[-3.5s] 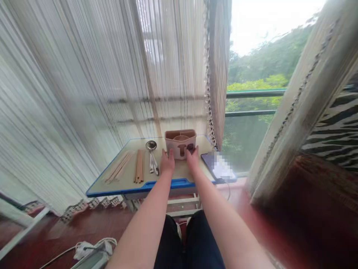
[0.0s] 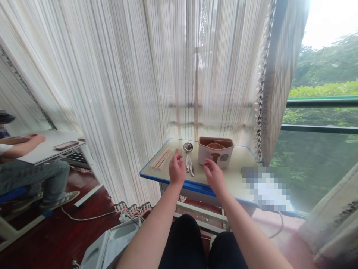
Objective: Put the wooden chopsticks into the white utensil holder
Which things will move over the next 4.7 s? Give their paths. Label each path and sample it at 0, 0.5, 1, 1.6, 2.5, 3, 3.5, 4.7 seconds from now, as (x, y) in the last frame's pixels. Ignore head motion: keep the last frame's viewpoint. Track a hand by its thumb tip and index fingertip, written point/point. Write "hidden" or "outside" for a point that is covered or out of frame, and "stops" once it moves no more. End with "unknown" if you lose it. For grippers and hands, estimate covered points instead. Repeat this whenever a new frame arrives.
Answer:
left hand: (181, 159)/(181, 156) (168, 161)/(172, 158) (172, 163)/(174, 161) stops
right hand: (206, 167)/(204, 160) (180, 171)/(178, 168) (179, 172)/(179, 172) (178, 174)/(177, 174) (180, 173)/(178, 174) (180, 176)/(177, 176) (180, 177)/(177, 176) (178, 178)/(177, 177)

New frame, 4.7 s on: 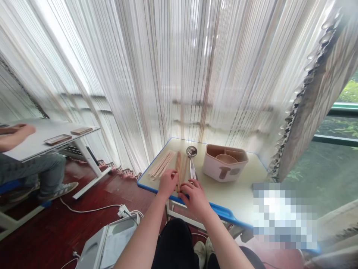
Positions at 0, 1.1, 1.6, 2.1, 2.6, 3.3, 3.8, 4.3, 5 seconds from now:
wooden chopstick: (182, 173) (183, 173) (203, 148) (230, 132) (251, 124) (253, 133) (254, 130) (248, 134) (244, 143)
left hand: (176, 173)/(178, 172) (169, 174)/(172, 166) (202, 156)/(203, 154) (232, 142)/(232, 140) (253, 136)/(253, 135) (254, 140)/(253, 142) (253, 137)/(253, 139) (248, 141)/(248, 141) (244, 144)/(244, 145)
right hand: (182, 194)/(181, 193) (184, 190)/(179, 189) (215, 139)/(212, 134) (244, 127)/(239, 126) (269, 119)/(262, 117) (268, 129)/(262, 127) (265, 124)/(260, 123) (260, 119)/(257, 114) (254, 128)/(248, 127)

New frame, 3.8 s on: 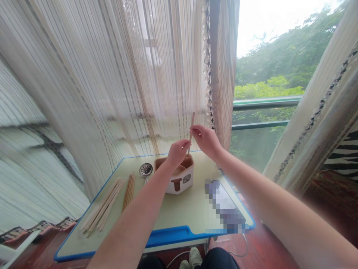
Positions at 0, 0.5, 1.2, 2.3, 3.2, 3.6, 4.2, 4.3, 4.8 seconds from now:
wooden chopstick: (191, 134) (189, 139) (189, 147) hidden (190, 149) stops
left hand: (190, 143)/(191, 144) (190, 146)/(190, 146) (188, 150)/(189, 150) (156, 150)/(160, 146) (119, 200)/(121, 194) (122, 210)/(129, 198) (126, 206)/(130, 201) stops
right hand: (193, 130)/(189, 129) (190, 125)/(187, 121) (190, 133)/(186, 133) (179, 136)/(177, 120) (128, 228)/(121, 227) (129, 228)/(125, 229) (132, 229)/(127, 231) (133, 228)/(127, 233) (137, 224)/(128, 232)

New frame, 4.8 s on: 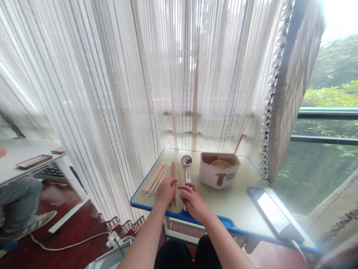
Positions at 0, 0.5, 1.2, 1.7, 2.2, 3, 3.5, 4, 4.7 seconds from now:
wooden chopstick: (180, 184) (184, 187) (185, 191) (195, 167) (225, 133) (235, 135) (234, 141) (233, 145) (236, 147)
left hand: (174, 183)/(177, 182) (175, 183)/(174, 174) (176, 180)/(178, 177) (192, 172)/(194, 167) (225, 153)/(225, 151) (236, 147)/(235, 149) (232, 151)/(230, 154) (235, 148)/(234, 151) (238, 149)/(232, 144)
right hand: (187, 200)/(181, 203) (194, 197)/(192, 198) (193, 202)/(188, 198) (207, 165)/(202, 163) (236, 128)/(229, 125) (239, 128)/(237, 128) (234, 128)/(231, 121) (234, 133)/(229, 133) (237, 137)/(233, 136)

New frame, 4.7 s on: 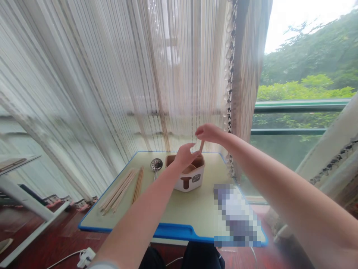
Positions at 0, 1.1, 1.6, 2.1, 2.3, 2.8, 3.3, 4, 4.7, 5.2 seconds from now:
wooden chopstick: hidden (138, 194) (138, 194) (139, 193) (142, 192) (144, 181) (146, 176) (194, 134) (200, 132) (203, 132)
left hand: (201, 150)/(197, 144) (128, 178)/(133, 177) (126, 180)/(132, 180) (133, 179)/(139, 179) (136, 180)/(139, 176) (139, 183)/(142, 178) (144, 180)/(148, 175) (188, 145)/(191, 145) (198, 146)/(199, 147) (199, 146)/(202, 145)
right hand: (200, 137)/(197, 136) (141, 209)/(132, 211) (143, 207)/(136, 209) (145, 210)/(140, 216) (147, 198)/(140, 200) (145, 191)/(140, 187) (145, 181)/(141, 176) (196, 128)/(196, 123) (201, 128)/(200, 123) (204, 127)/(203, 124)

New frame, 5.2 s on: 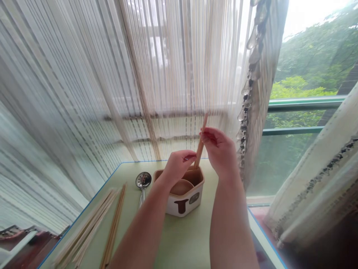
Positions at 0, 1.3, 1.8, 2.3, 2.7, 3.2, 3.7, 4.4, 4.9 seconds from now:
wooden chopstick: (201, 140) (198, 158) (197, 161) (196, 165) stops
wooden chopstick: (115, 226) (115, 226) (115, 226) (115, 226) (115, 226) (115, 226) (115, 226) (119, 226) (95, 244)
left hand: (196, 159)/(199, 156) (196, 163)/(198, 162) (117, 187)/(119, 184) (111, 249)/(106, 239) (106, 249)/(107, 244) (103, 253)/(110, 242) (115, 255)/(113, 237) (96, 263)/(105, 257) outside/(81, 258)
right hand: (203, 135)/(201, 130) (202, 143)/(199, 142) (171, 157)/(175, 129) (116, 252)/(107, 246) (140, 248)/(136, 242) (138, 252)/(135, 246) (136, 255)/(133, 249) (136, 255)/(132, 253) (137, 251)/(134, 246)

